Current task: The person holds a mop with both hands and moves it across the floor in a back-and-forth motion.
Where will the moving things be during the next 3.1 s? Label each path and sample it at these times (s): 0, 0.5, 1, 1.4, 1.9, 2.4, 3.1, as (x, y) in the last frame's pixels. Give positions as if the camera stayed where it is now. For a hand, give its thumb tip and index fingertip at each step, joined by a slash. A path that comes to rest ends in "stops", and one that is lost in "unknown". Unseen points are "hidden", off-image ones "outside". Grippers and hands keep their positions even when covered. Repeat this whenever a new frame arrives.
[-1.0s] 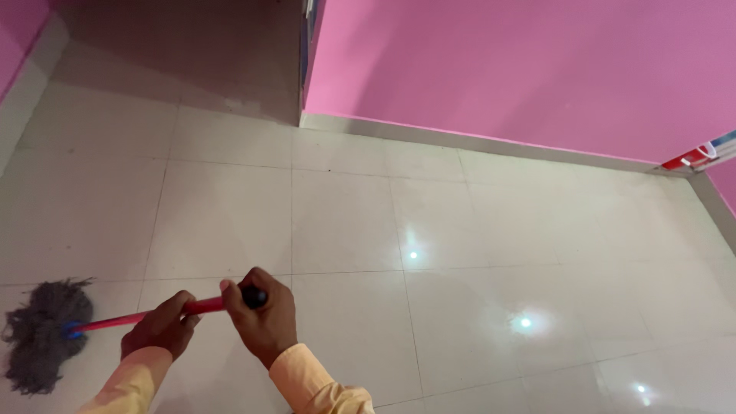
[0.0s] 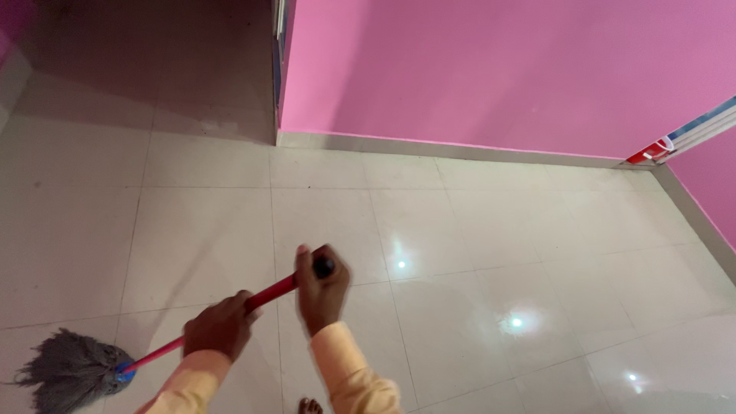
red-handled mop with grey string head: (168, 347) (57, 393) (156, 341) (86, 367) (215, 342) (21, 358) (12, 237)
left hand: (259, 308)/(247, 306) (173, 351)/(165, 348) (251, 310)/(240, 313) (185, 363)/(181, 360) (293, 337)/(292, 325) (130, 347)/(126, 336) (121, 237)/(122, 231)
right hand: (305, 243)/(311, 272) (190, 365)/(211, 360) (295, 247)/(301, 279) (214, 342)/(232, 353) (356, 288)/(361, 313) (159, 341)/(168, 338) (160, 168)/(164, 177)

